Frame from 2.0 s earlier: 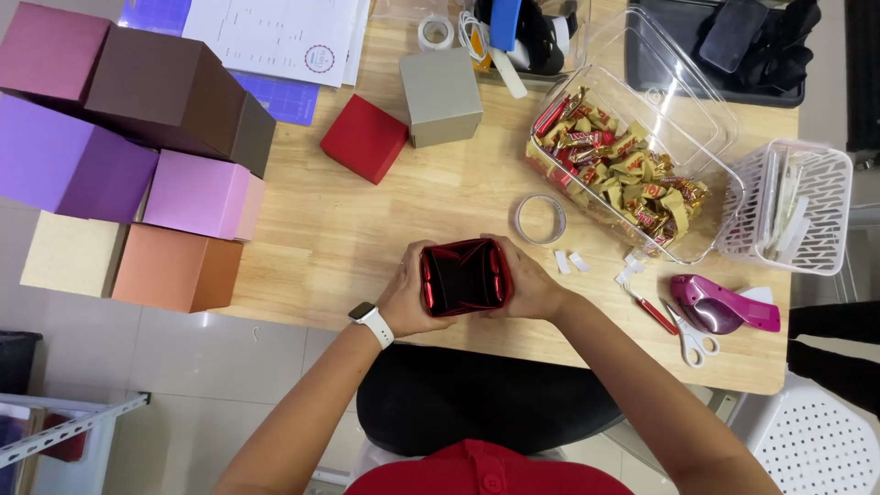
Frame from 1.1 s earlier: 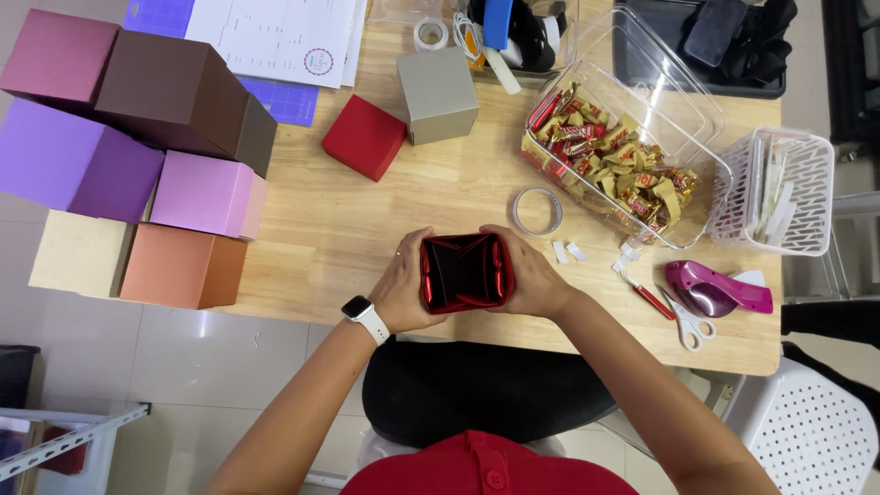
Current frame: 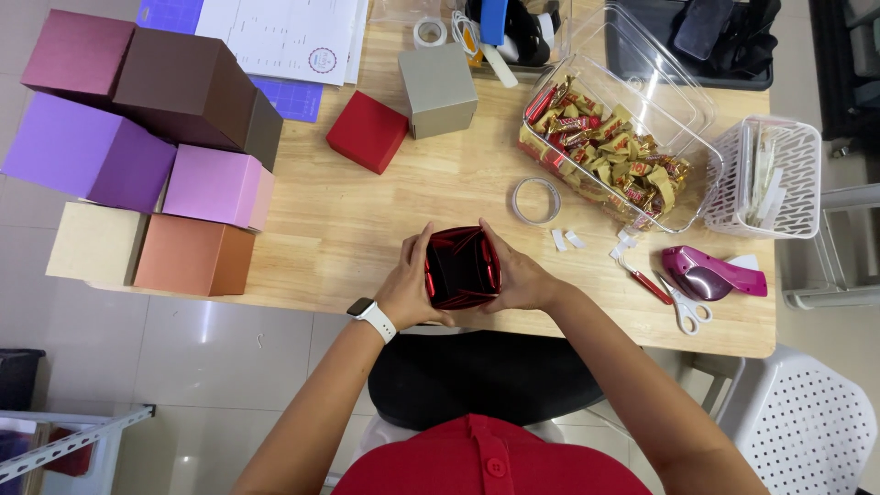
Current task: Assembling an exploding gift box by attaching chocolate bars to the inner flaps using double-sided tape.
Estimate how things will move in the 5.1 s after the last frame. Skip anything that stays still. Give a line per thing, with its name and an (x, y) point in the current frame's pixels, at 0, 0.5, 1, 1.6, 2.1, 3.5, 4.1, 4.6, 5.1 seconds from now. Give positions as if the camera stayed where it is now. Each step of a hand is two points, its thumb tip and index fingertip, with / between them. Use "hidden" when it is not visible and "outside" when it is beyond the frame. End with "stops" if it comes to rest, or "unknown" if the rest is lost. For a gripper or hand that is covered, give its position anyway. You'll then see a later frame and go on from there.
left hand: (456, 327)/(430, 221) (447, 275)/(425, 218) (435, 278)/(427, 220) (429, 278)/(431, 225) (445, 277)/(430, 224) (452, 324)/(409, 234) (456, 307)/(433, 230) (449, 318)/(427, 246) (458, 315)/(435, 230)
right hand: (480, 314)/(482, 218) (467, 279)/(483, 220) (485, 270)/(484, 223) (490, 271)/(484, 222) (482, 275)/(485, 223) (491, 298)/(483, 230) (494, 292)/(511, 197) (501, 320)/(499, 216) (504, 317)/(502, 219)

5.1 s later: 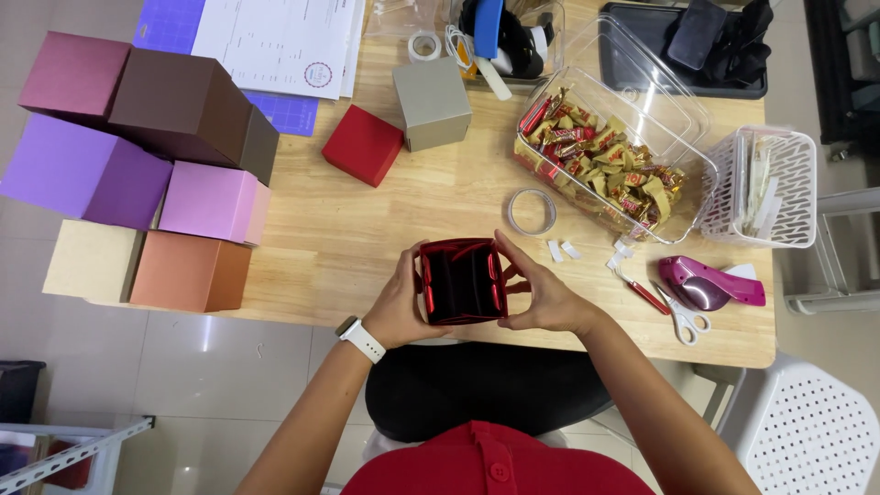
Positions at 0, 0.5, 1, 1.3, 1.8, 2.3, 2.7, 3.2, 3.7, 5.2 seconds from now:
red exploding gift box: (461, 282) (456, 286) (454, 286) (454, 288) (454, 287) (456, 288) (451, 289) (452, 288) (451, 292) (403, 239)
left hand: (454, 329)/(431, 243) (453, 324)/(435, 247) (450, 333)/(430, 245) (447, 334)/(428, 251) (446, 344)/(422, 252) (452, 350)/(413, 247) (406, 294)/(381, 256) (417, 313)/(396, 258) (369, 293)/(374, 289) (442, 309)/(444, 293)
right hand: (500, 330)/(498, 231) (489, 330)/(481, 244) (483, 333)/(477, 242) (482, 333)/(474, 244) (491, 311)/(507, 230) (475, 296)/(488, 233) (502, 262)/(511, 232) (521, 269)/(526, 240) (552, 291)/(549, 286) (642, 204)/(625, 188)

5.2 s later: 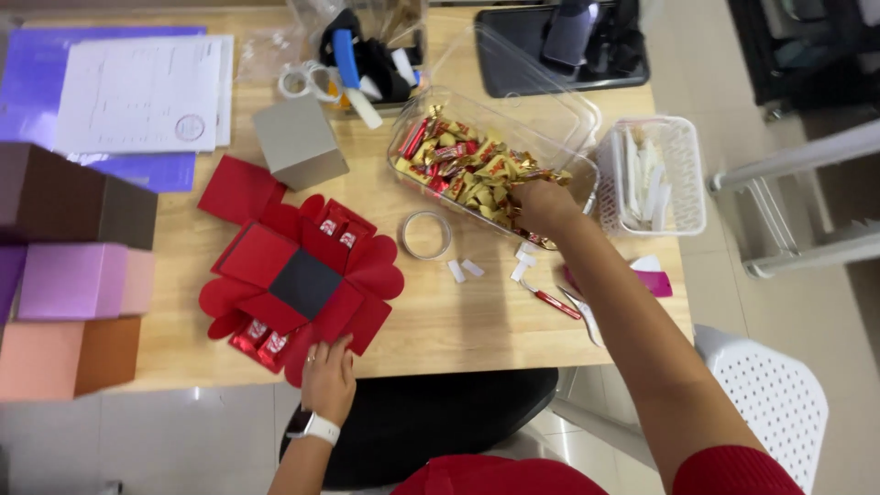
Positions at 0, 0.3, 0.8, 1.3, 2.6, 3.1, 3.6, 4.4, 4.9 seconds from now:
gold mini Twix bar: hidden (477, 238) (339, 323) (358, 327) stops
gold mini Twix bar: hidden hidden hidden hidden hidden (541, 192) (370, 306) stops
left hand: (347, 352)/(350, 334) (347, 355)/(314, 305) (346, 356)/(326, 325) (354, 330)/(337, 323) (375, 334)/(342, 317) (357, 335)/(339, 320) (358, 332)/(334, 316) (361, 330)/(336, 321) (365, 330)/(344, 324)
right hand: (533, 215)/(518, 200) (475, 244)/(477, 232) (352, 345)/(340, 308) (374, 341)/(373, 319) (513, 211)/(527, 201) (537, 196)/(558, 200) (375, 316)/(374, 296) (363, 303)/(363, 287) (377, 317)/(372, 302)

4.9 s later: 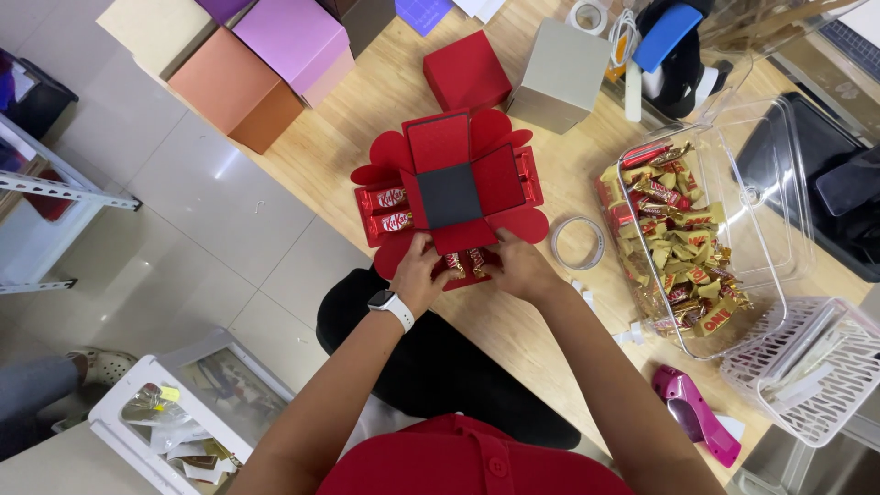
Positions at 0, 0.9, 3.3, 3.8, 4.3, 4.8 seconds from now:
left hand: (463, 273)/(449, 252) (551, 360)/(560, 349) (355, 45)/(347, 15) unknown
right hand: (480, 271)/(484, 254) (600, 318)/(538, 310) (427, 369)/(417, 365) (433, 365)/(423, 361) (479, 324)/(471, 319) (529, 249)/(535, 227)

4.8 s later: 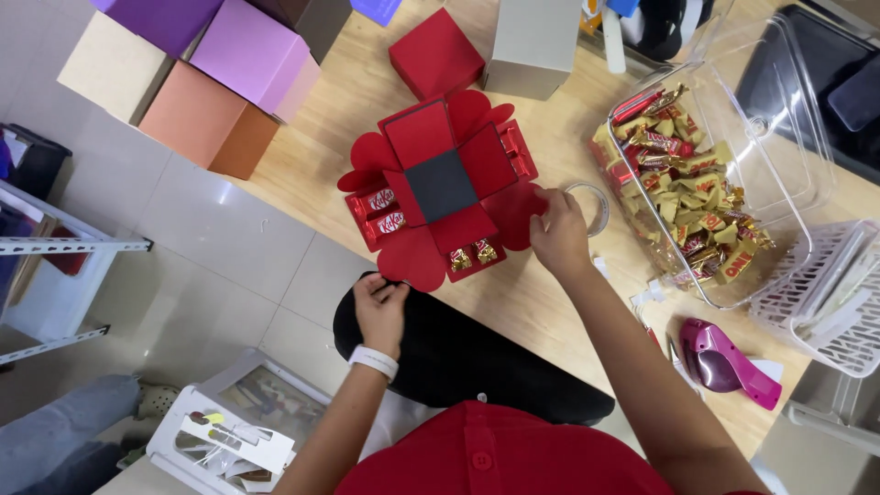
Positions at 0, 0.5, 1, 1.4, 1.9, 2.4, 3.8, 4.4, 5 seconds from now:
gold mini Twix bar: (459, 258) (459, 258) (459, 258) (459, 258) (459, 258) (469, 256) (527, 284) (521, 289) (521, 295)
gold mini Twix bar: (484, 252) (484, 252) (484, 252) (484, 252) hidden hidden (579, 311) (554, 283) (484, 245)
left hand: (407, 287)/(379, 277) (455, 262)/(450, 249) (388, 265)/(364, 254) (415, 281)/(396, 274) (481, 293)/(465, 246) (477, 295)/(465, 245) (512, 312)/(533, 291) (440, 283)/(445, 278) (457, 302)/(460, 294)
right hand: (533, 217)/(536, 194) (513, 242)/(514, 218) (556, 199)/(557, 178) (534, 221)/(530, 204) (474, 264)/(478, 237) (470, 264)/(476, 236) (565, 344)/(598, 312) (551, 304)/(563, 296) (490, 281)/(511, 249)

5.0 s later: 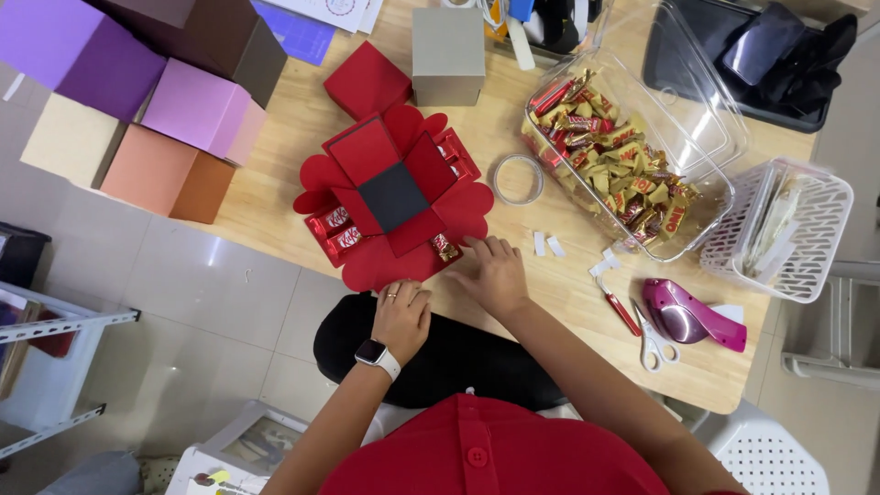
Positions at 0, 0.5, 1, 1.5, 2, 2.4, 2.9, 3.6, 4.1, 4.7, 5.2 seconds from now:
gold mini Twix bar: (486, 284) (487, 289) (452, 307) (422, 254) (421, 249) (420, 249) (423, 253) (424, 259) (427, 267) (503, 260) (516, 250)
gold mini Twix bar: (444, 247) (444, 247) (444, 247) (444, 247) (444, 247) (444, 247) (444, 247) (441, 250) (453, 248) (539, 291) (547, 296)
left hand: (429, 303)/(430, 295) (478, 303)/(497, 268) (460, 318)/(455, 293) (435, 268)/(420, 243) (429, 263)/(411, 236) (431, 263)/(408, 235) (432, 268)/(407, 248) (427, 270)/(407, 251) (439, 284)/(414, 258) (511, 268)/(502, 256) (536, 203)/(538, 187)
right hand: (455, 277)/(469, 243) (490, 305)/(510, 256) (516, 310)/(526, 293) (518, 307)/(530, 303) (518, 308)/(530, 302) (520, 305)/(531, 301) (476, 298)/(474, 272) (429, 286)/(429, 250) (456, 277)/(453, 266) (558, 288)/(554, 282) (590, 323)/(591, 310)

